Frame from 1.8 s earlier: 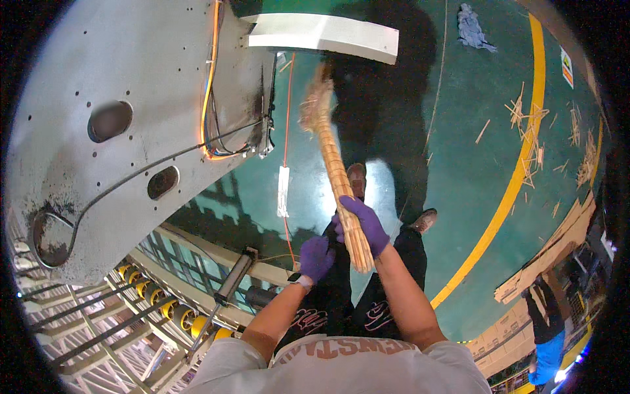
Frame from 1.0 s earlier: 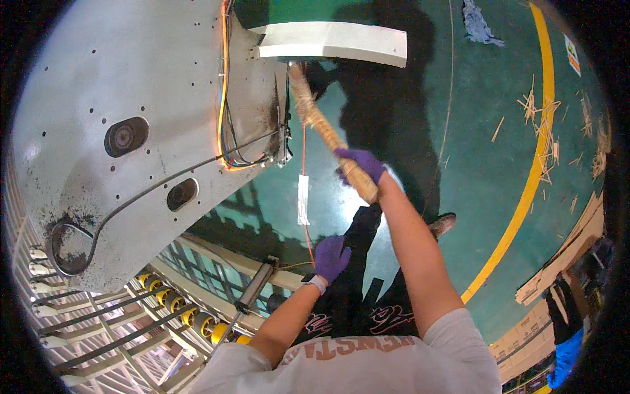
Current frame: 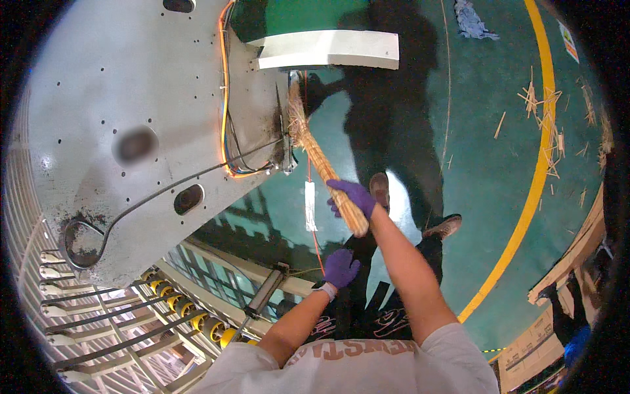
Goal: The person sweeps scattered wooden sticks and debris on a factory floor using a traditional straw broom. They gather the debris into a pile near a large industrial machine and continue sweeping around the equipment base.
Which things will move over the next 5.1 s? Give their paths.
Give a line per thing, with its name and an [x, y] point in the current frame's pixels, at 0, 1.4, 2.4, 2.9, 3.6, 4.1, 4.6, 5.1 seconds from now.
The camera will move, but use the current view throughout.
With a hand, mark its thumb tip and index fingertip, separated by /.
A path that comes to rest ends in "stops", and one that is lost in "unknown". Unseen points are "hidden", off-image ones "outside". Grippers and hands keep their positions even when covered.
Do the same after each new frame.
straw broom: [317, 158] [452, 224] [470, 75] [567, 127] [579, 196] [595, 128] hidden [595, 155]
left hand: [358, 262]/[352, 253] [375, 262]/[369, 251] [471, 200]/[462, 181] [483, 150]/[471, 133] [565, 101]/[558, 89] unknown
right hand: [329, 181]/[329, 190] [455, 274]/[450, 267] [480, 111]/[466, 119] [580, 166]/[571, 173] [573, 230]/[566, 225] [589, 103]/[587, 95] unknown

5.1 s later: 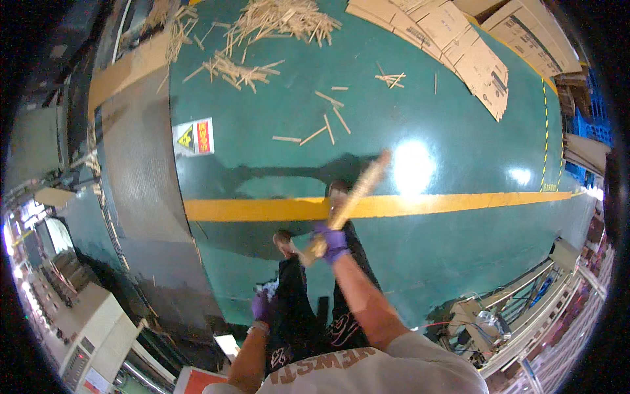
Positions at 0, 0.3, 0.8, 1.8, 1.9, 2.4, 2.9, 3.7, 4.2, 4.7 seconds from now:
straw broom: [351, 202] [310, 109] [416, 109] [322, 54] [270, 29] outside [274, 109] [217, 47] [236, 184] [219, 289]
bunch of thin wooden sticks: [266, 34] [283, 22] [273, 37] [273, 37] [273, 37] [223, 63] [219, 51] [162, 43] [179, 37] [179, 37]
left hand: [275, 298]/[267, 291] [306, 258]/[302, 249] [276, 281]/[269, 277] [233, 206]/[228, 207] [235, 207]/[231, 211] [290, 79]/[282, 85] [319, 110]/[321, 119] [336, 119]/[337, 129] [357, 180]/[361, 187] [327, 244]/[329, 250]
right hand: [322, 224]/[322, 226] [310, 163]/[313, 160] [390, 120]/[394, 123] [296, 67]/[291, 75] [247, 46]/[247, 52] [214, 7]/[221, 11] [301, 98]/[306, 101] [266, 21]/[275, 31] [269, 157]/[284, 160] [234, 278]/[246, 276]

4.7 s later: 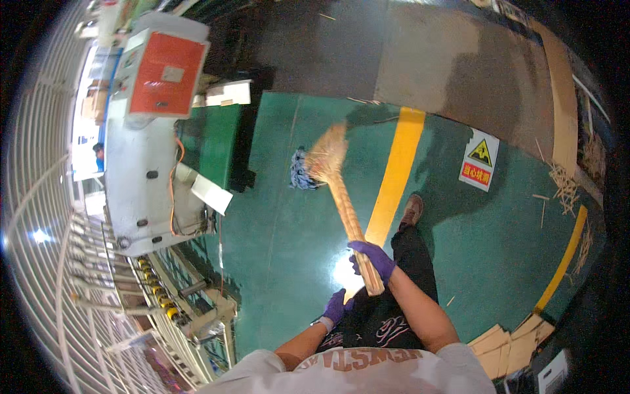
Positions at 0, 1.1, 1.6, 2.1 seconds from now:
straw broom: [343, 202] [338, 155] [426, 178] [443, 227]
left hand: [351, 298]/[342, 289] [289, 210]/[288, 200] [315, 163]/[318, 148] [383, 121]/[388, 109]
right hand: [355, 244]/[353, 250] [334, 184]/[327, 191] [394, 213]/[399, 218] [382, 261]/[390, 263]

